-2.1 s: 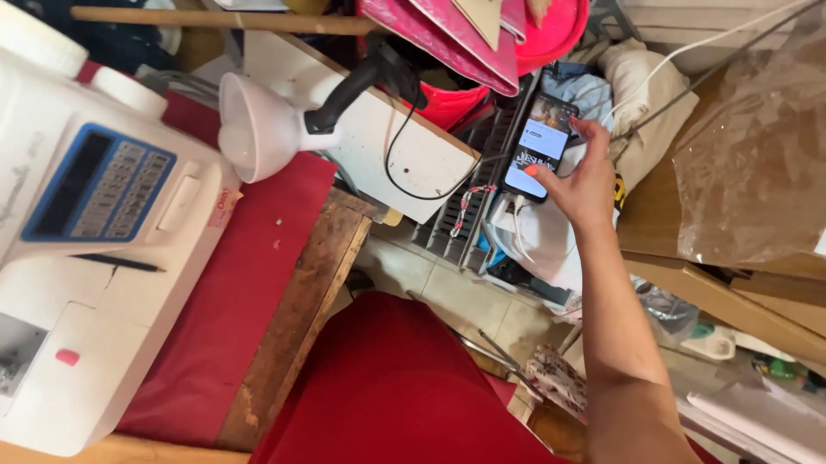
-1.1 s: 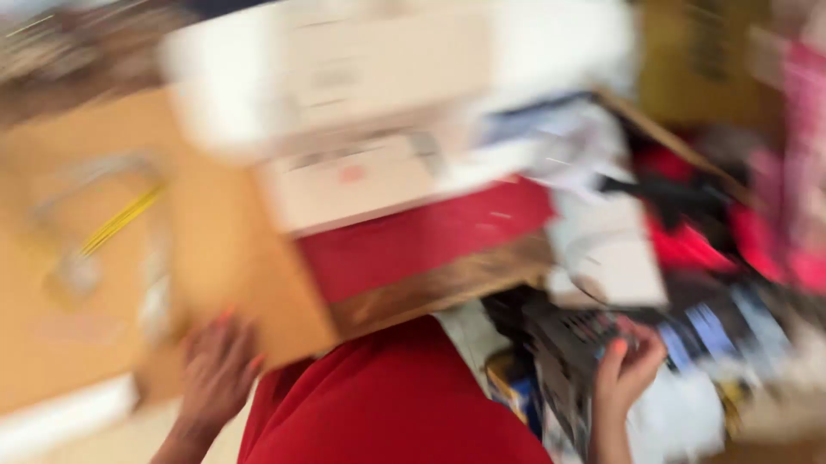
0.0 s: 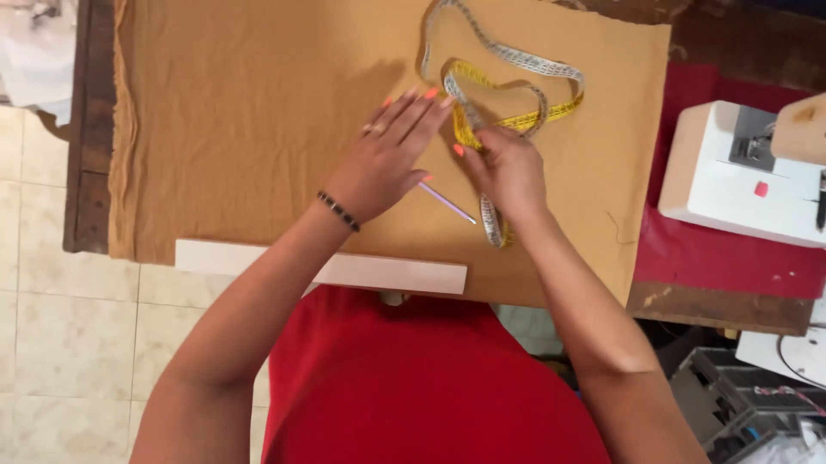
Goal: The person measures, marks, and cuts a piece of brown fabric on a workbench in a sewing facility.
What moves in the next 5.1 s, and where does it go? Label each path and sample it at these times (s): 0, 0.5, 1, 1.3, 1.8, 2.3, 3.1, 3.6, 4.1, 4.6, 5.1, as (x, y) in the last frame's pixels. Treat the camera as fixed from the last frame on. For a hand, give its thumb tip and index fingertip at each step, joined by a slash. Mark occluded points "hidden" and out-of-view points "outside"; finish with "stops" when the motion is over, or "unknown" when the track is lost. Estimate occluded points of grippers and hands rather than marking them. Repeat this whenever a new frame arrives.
yellow and white measuring tape: (497, 119) (552, 187) outside outside (742, 416) stops
long white ruler: (323, 267) (323, 267) (323, 267) (323, 267) (316, 255) (287, 85) outside outside hidden hidden hidden
metal scissors: hidden hidden hidden hidden hidden outside outside (492, 13) (788, 329) (738, 308) (709, 327)
brown fabric: (381, 142) (381, 142) (381, 142) (381, 142) (381, 142) (381, 142) (381, 142) (381, 142) (381, 142) (381, 142) (505, 172)
left hand: (427, 170)/(448, 97) (523, 226)/(537, 187) (257, 422)/(259, 417) (227, 410)/(228, 415) (298, 275)/(292, 233) (243, 135)/(219, 82) outside (372, 7)/outside (713, 271)/(731, 267) (632, 314)/(613, 306) (636, 309)/(624, 306)

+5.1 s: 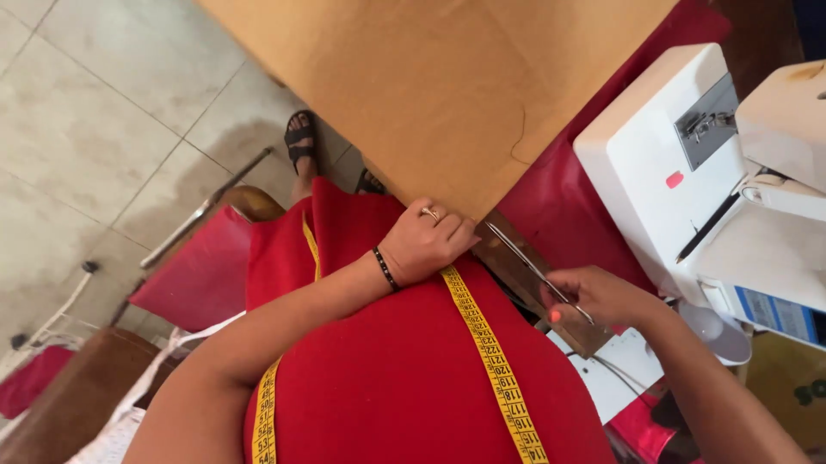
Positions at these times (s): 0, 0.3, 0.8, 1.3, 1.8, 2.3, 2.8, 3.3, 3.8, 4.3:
metal scissors: (539, 273) (524, 274) (505, 263) (499, 263) (499, 262) (505, 262) (506, 261) (487, 252) stops
brown fabric: (445, 77) (458, 82) (471, 81) (465, 87) (470, 84) (467, 83) stops
left hand: (479, 239)/(469, 230) (473, 234)/(465, 232) (470, 247)/(466, 245) (464, 242)/(459, 245) (465, 228)/(461, 236) (463, 230)/(465, 232) (462, 233)/(464, 235) (461, 238)/(463, 237) stops
right hand: (544, 321)/(546, 309) (537, 314)/(542, 301) (524, 298)/(527, 282) (521, 295)/(530, 279) (520, 292)/(532, 279) (524, 292)/(537, 280) (525, 291)/(539, 280) (509, 284)/(520, 266) (512, 282)/(525, 270) (511, 282)/(525, 271)

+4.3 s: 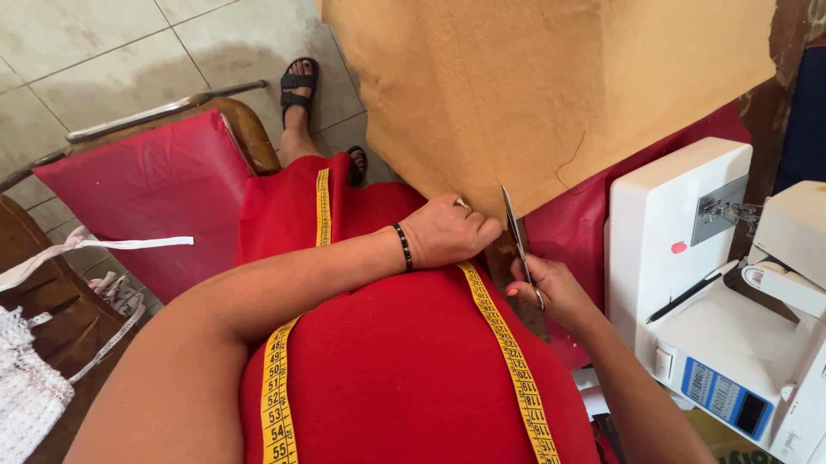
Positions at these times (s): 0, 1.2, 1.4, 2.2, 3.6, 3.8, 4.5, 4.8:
metal scissors: (521, 250) (517, 232) (516, 231) (511, 214) (508, 202) (507, 197) (502, 187) (497, 172)
brown fabric: (529, 84) (530, 65) (530, 62) (529, 48) (536, 8) outside outside outside
left hand: (487, 226)/(479, 230) (484, 225)/(477, 230) (483, 225)/(477, 230) (485, 226)/(477, 229) (448, 212)/(486, 207) (446, 208)/(487, 206) (443, 202)/(485, 206) (442, 201)/(483, 208)
right hand: (506, 288)/(519, 284) (503, 273)/(517, 268) (502, 272)/(517, 268) (498, 256)/(512, 252) (494, 245)/(510, 244) (493, 243)/(509, 240) (487, 236)/(504, 233) (483, 222)/(500, 213)

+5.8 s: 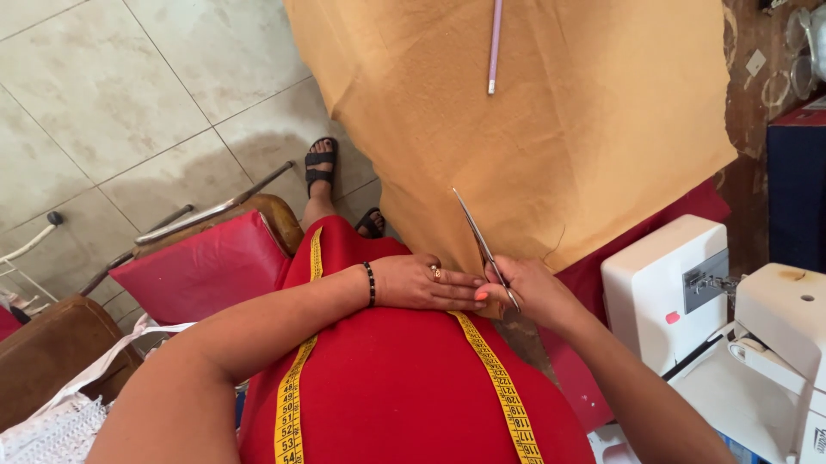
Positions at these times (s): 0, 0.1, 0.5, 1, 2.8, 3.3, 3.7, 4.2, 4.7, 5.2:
metal scissors: (487, 251) (487, 251) (476, 235) (449, 232) hidden (478, 254) (483, 258) (472, 246) (481, 251) (474, 231)
brown fabric: (516, 116) (513, 114) (521, 108) (541, 109) hidden (544, 102) (532, 104) (501, 102) (483, 74) (461, 56)
right hand: (476, 292)/(492, 285) (476, 292)/(493, 287) (466, 278)/(483, 268) (448, 264)/(459, 264) (675, 446)/(692, 418) (461, 293)/(480, 270) (480, 303)/(479, 293) (461, 290)/(474, 284) (468, 297)/(483, 291) (460, 281)/(478, 266)

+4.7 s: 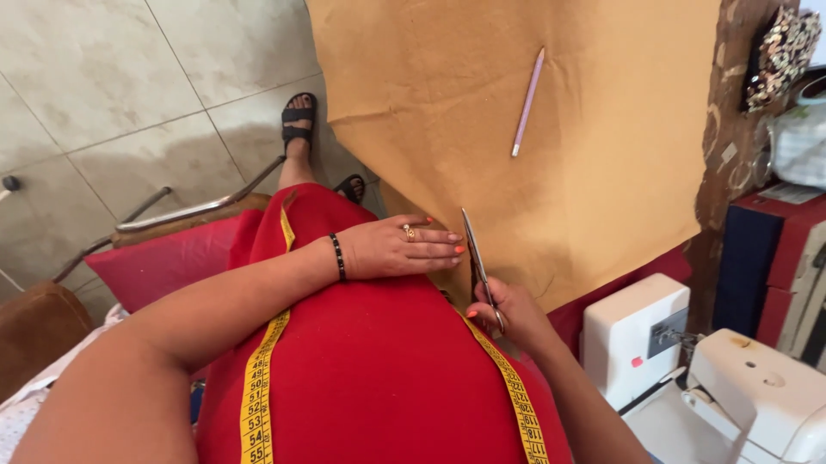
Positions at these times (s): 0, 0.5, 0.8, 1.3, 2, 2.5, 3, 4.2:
metal scissors: (481, 271) (480, 253) (483, 252) (476, 225) (474, 216) (469, 201) (463, 179) (452, 138)
brown fabric: (523, 122) (505, 103) (498, 98) (499, 91) (498, 78) (501, 65) (498, 55) (500, 20)
right hand: (466, 312)/(478, 308) (464, 298)/(478, 284) (468, 293)/(483, 287) (461, 274)/(474, 260) (458, 269)/(471, 260) (450, 244)/(468, 244) (447, 221)/(461, 217) (434, 183)/(449, 189)

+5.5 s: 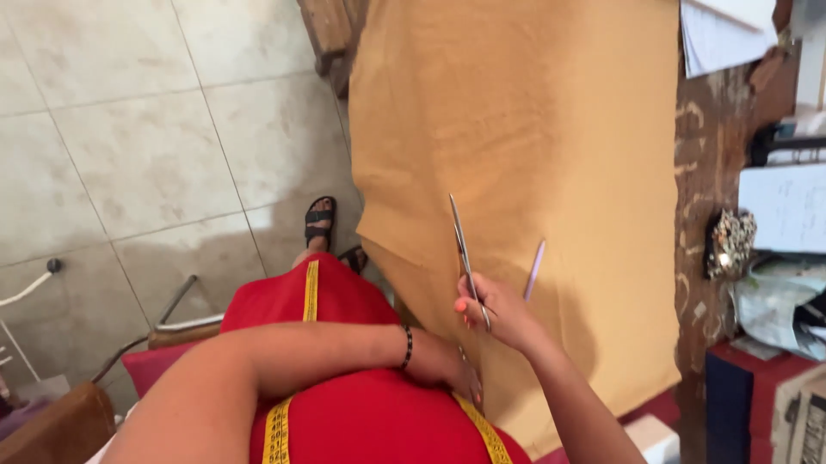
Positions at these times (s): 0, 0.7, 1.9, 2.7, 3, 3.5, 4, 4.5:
metal scissors: (466, 263) (464, 256) (456, 205) (452, 188) (450, 189) (439, 185) (418, 224) (353, 199)
brown fabric: (523, 193) (516, 178) (516, 173) (518, 175) (519, 172) (568, 154) (573, 179) (562, 182)
left hand: (462, 395)/(479, 404) (471, 386)/(480, 391) (480, 384)/(478, 385) (476, 385)/(481, 394) (479, 376)/(477, 388) (361, 216)/(385, 222) (445, 90)/(466, 86) (449, 76)/(459, 82)
right hand: (453, 300)/(469, 303) (447, 290)/(469, 299) (437, 243)/(453, 250) (433, 222)/(455, 234) (428, 223)/(454, 234) (422, 221)/(444, 231) (400, 253)/(412, 255) (316, 209)/(322, 214)

